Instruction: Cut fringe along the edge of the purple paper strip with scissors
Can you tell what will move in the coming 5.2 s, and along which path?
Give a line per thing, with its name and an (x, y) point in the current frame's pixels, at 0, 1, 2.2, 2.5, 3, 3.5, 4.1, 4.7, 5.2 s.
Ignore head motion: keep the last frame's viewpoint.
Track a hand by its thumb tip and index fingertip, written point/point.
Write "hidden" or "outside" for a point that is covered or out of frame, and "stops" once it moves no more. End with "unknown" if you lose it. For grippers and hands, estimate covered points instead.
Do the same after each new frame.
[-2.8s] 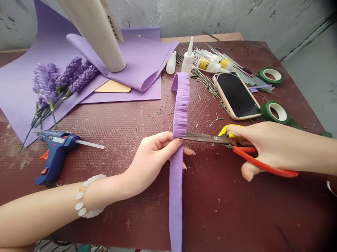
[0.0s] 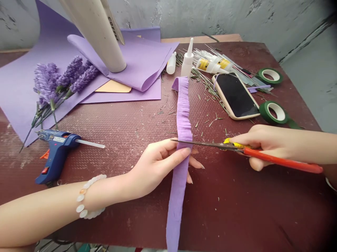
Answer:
purple paper strip: (184, 145) (182, 141) (183, 138) (185, 143) (183, 144) (178, 138) (180, 138) stops
scissors with red and yellow handles: (236, 148) (221, 143) (226, 148) (232, 145) (231, 146) (222, 142) (220, 143) stops
left hand: (198, 146)/(194, 155) (191, 142)/(189, 161) (196, 143)/(190, 159) (195, 139)/(189, 167) (195, 144)/(197, 156) (190, 139)/(187, 160) (190, 140)/(190, 163) (195, 143)/(190, 163) (193, 143)/(190, 156)
right hand: (242, 172)/(245, 164) (226, 179)/(222, 147) (230, 164)/(237, 163) (236, 162)/(243, 162) (234, 171)/(241, 156) (225, 176)/(226, 149) (231, 176)/(231, 153) (222, 182)/(220, 148) (219, 163)/(231, 157)

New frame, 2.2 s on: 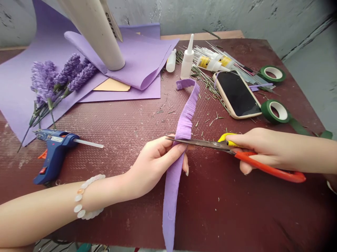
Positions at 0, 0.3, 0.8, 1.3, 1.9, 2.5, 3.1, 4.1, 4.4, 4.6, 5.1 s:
scissors with red and yellow handles: (226, 147) (232, 145) (232, 145) (223, 141) (221, 143) (218, 143) (219, 145) (231, 148) (230, 147) (232, 146) (227, 138)
left hand: (196, 143)/(190, 160) (194, 139)/(189, 167) (195, 144)/(197, 156) (189, 138)/(187, 160) (189, 140)/(190, 164) (195, 143)/(189, 163) (193, 143)/(190, 156) (201, 146)/(193, 159) (202, 146)/(197, 158) (201, 145)/(194, 158) (189, 134)/(184, 151)
right hand: (231, 164)/(238, 163) (236, 162)/(243, 161) (235, 171)/(241, 156) (225, 176)/(227, 149) (231, 176)/(232, 153) (222, 182)/(220, 148) (220, 163)/(231, 157) (232, 167)/(244, 162) (232, 165)/(246, 160) (241, 176)/(246, 158) (232, 172)/(237, 147)

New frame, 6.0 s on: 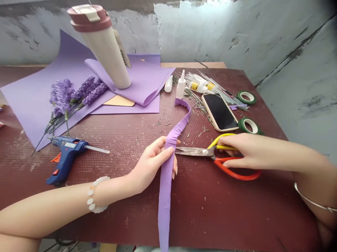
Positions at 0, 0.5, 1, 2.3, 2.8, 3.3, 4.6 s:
purple paper strip: (171, 143) (176, 142) (180, 142) (169, 139) (167, 139) (168, 134) (166, 132)
scissors with red and yellow handles: (211, 152) (205, 148) (205, 148) (205, 148) (209, 151) hidden hidden

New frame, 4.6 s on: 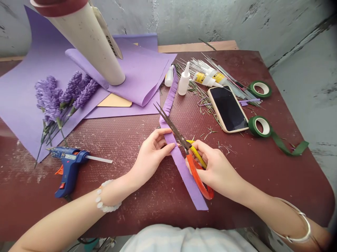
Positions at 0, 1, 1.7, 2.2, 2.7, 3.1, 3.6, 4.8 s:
purple paper strip: (169, 138) (168, 141) (170, 139) (172, 142) (171, 142) (169, 138) (172, 135) (183, 141)
scissors with red and yellow handles: hidden (182, 150) (195, 143) (189, 146) (203, 137) (217, 127) hidden (201, 152)
left hand: (179, 143)/(173, 134) (179, 144)/(172, 133) (183, 148)/(175, 131) (185, 152)/(178, 134) (184, 151)/(178, 134) (178, 140)/(176, 141) (181, 139)/(176, 151) (177, 152)/(164, 159)

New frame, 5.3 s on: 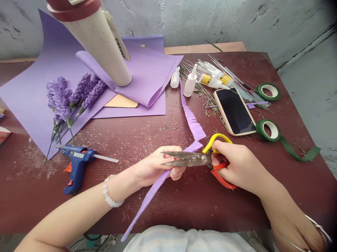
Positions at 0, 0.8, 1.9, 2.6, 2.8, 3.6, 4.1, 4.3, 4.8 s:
purple paper strip: (193, 147) (182, 136) (178, 139) (178, 143) (177, 140) (179, 143) stops
scissors with red and yellow handles: (207, 159) (227, 143) (229, 152) (222, 155) (221, 157) (211, 154) (209, 154) (207, 155) (208, 158)
left hand: (187, 159)/(170, 166) (191, 154)/(186, 162) (182, 154)/(180, 128) (181, 144)/(169, 139) (180, 143)/(168, 140) (190, 148)/(181, 155) (190, 150)/(178, 157) (186, 149)/(175, 163) (188, 145)/(175, 164)
right hand: (217, 159)/(219, 163) (218, 157)/(229, 159) (227, 162)/(235, 165) (225, 168)/(230, 168) (227, 170)/(230, 170) (211, 166)/(218, 162) (203, 173)/(210, 156) (203, 175)/(209, 156) (211, 167)/(219, 168)

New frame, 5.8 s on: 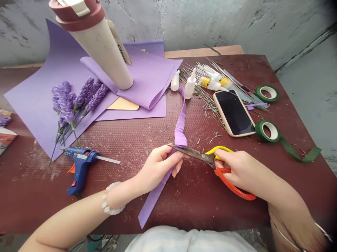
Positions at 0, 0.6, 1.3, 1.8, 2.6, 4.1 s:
purple paper strip: (181, 144) (181, 147) (178, 144) (179, 144) (168, 135) (187, 152)
scissors with red and yellow handles: (210, 160) (210, 160) (209, 156) (211, 156) (210, 158) (216, 166)
left hand: (191, 149)/(185, 161) (185, 155)/(184, 167) (182, 149)/(177, 162) (183, 151)/(183, 162) (174, 138)/(175, 141) (190, 155)/(192, 172)
right hand: (220, 166)/(224, 169) (207, 173)/(223, 169) (202, 178)/(216, 162) (205, 177)/(222, 166) (200, 177)/(223, 170) (212, 198)/(223, 181)

